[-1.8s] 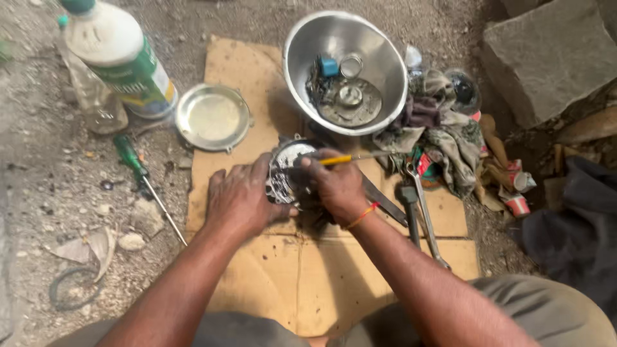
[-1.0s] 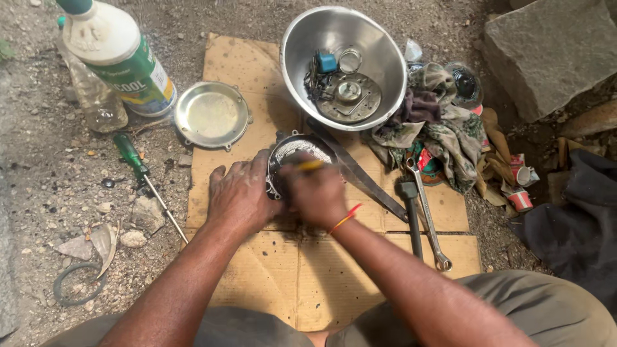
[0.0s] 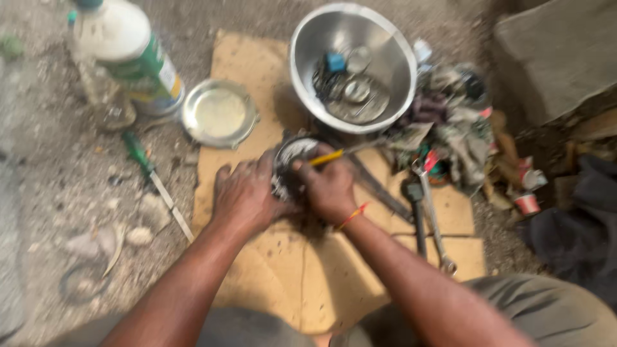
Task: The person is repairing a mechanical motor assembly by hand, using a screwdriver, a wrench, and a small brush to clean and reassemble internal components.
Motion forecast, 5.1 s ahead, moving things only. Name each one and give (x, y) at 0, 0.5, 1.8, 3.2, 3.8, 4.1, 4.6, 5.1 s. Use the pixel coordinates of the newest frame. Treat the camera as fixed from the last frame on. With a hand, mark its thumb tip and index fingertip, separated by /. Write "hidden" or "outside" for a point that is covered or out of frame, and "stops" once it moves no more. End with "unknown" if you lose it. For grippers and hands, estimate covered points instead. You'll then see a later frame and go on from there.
thin yellow-handled screwdriver: (328, 157) (327, 153) (318, 149) (318, 159) (333, 187) (327, 215) (339, 224) (357, 185)
left hand: (299, 213)/(273, 150) (297, 209)/(272, 149) (296, 212)/(270, 151) (298, 218)/(268, 153) (300, 214)/(265, 148) (306, 225)/(266, 149) (305, 216)/(267, 149) (301, 215)/(265, 151)
right hand: (299, 158)/(304, 156) (295, 158)/(303, 156) (290, 163)/(297, 163) (299, 179)/(301, 178) (313, 197)/(312, 192) (302, 213)/(298, 202) (315, 220)/(308, 212) (329, 172)/(328, 164)

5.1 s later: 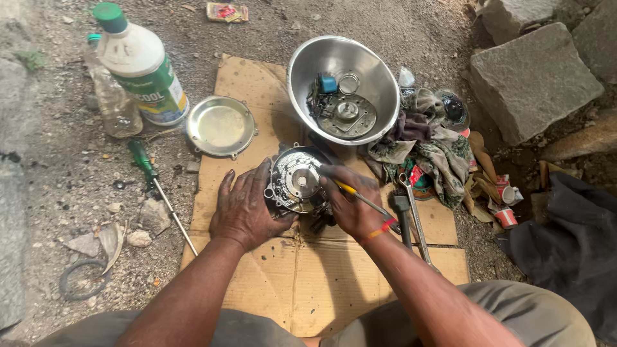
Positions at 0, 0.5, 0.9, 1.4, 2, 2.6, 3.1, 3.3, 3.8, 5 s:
round metal motor housing: (300, 180) (303, 181) (297, 180) (294, 189) (299, 182) (279, 187) (284, 199) (281, 193) (286, 187) (286, 185)
thin yellow-handled screwdriver: (348, 190) (350, 181) (397, 160) (394, 182) (379, 200) (385, 205) (395, 235) (399, 248) stops
silver ring wrench: (416, 222) (416, 222) (416, 222) (416, 222) (416, 222) (416, 222) (416, 222) (416, 222) (416, 222) (392, 172)
left hand: (295, 219)/(262, 158) (295, 219)/(264, 159) (293, 216)/(258, 159) (271, 194)/(258, 160) (272, 195)/(305, 157) (270, 193)/(239, 126) (295, 215)/(258, 173) (285, 205)/(262, 176) (292, 212)/(271, 157) (312, 197)/(284, 153)
right hand: (322, 178)/(321, 171) (333, 180)/(334, 173) (363, 168)/(360, 169) (372, 192)/(373, 190) (388, 214)/(393, 210) (394, 218)/(399, 215) (360, 223)/(369, 204) (367, 216)/(376, 213) (409, 167)/(417, 162) (366, 164)/(361, 139)

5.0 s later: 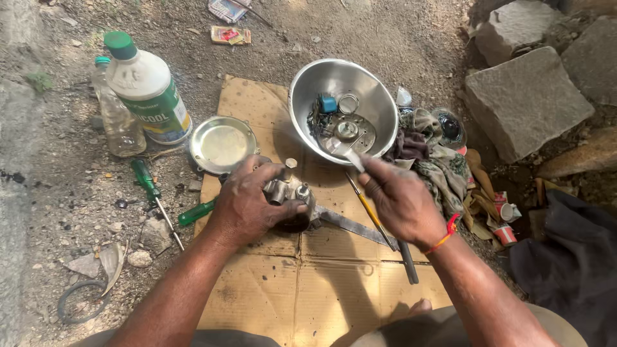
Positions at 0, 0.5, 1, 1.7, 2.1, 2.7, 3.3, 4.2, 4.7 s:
round metal motor housing: (284, 200) (291, 202) (292, 202) (301, 210) (301, 210) (304, 208) stops
silver ring wrench: (386, 186) (367, 192) (366, 184) (349, 193) (353, 191) (355, 185) (349, 190) (360, 188) (355, 190)
left hand: (310, 211)/(282, 170) (309, 217)/(290, 176) (311, 219)/(296, 178) (319, 225)/(309, 195) (318, 225)/(314, 183) (321, 221)/(315, 187) (321, 220)/(316, 187) stops
right hand: (360, 179)/(355, 154) (339, 191)/(333, 164) (339, 180)/(346, 169) (315, 193)/(327, 180) (316, 187)/(330, 180) (317, 184)/(327, 168) (322, 189)/(324, 180) (323, 187)/(330, 173) (325, 190)/(324, 172)

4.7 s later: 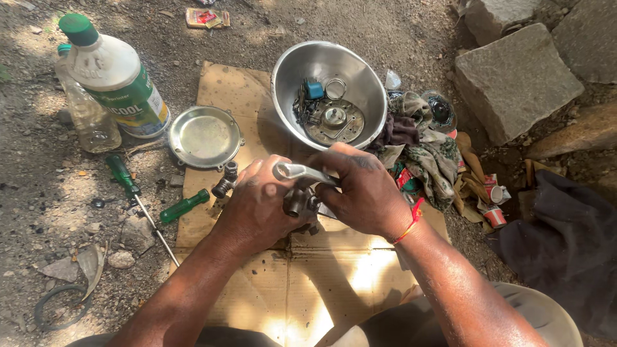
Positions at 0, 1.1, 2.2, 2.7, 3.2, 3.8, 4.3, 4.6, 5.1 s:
round metal motor housing: (293, 203) (295, 206) (297, 207) (295, 205) (294, 203) (253, 230) (207, 220) (187, 221) (172, 221)
silver ring wrench: (344, 185) (351, 182) (349, 188) (349, 188) (346, 181) (388, 141) (370, 174) (331, 236) (324, 282)
steel bowl of small parts: (329, 96) (329, 96) (329, 96) (329, 96) (329, 96) (329, 96) (340, 107) (328, 176) (304, 242)
left hand: (312, 215)/(308, 178) (313, 218)/(311, 179) (313, 221)/(313, 179) (312, 216)/(304, 184) (311, 216)/(307, 179) (286, 208)/(259, 192) (230, 180)/(203, 177) (208, 179)/(171, 179) (238, 174)/(219, 156)
right hand: (312, 185)/(311, 166) (311, 183)/(323, 173) (320, 191)/(314, 173) (325, 189)/(315, 171) (323, 178)/(322, 166) (368, 143)/(369, 131) (346, 176)/(338, 160) (314, 245)/(307, 234) (297, 306)/(291, 288)

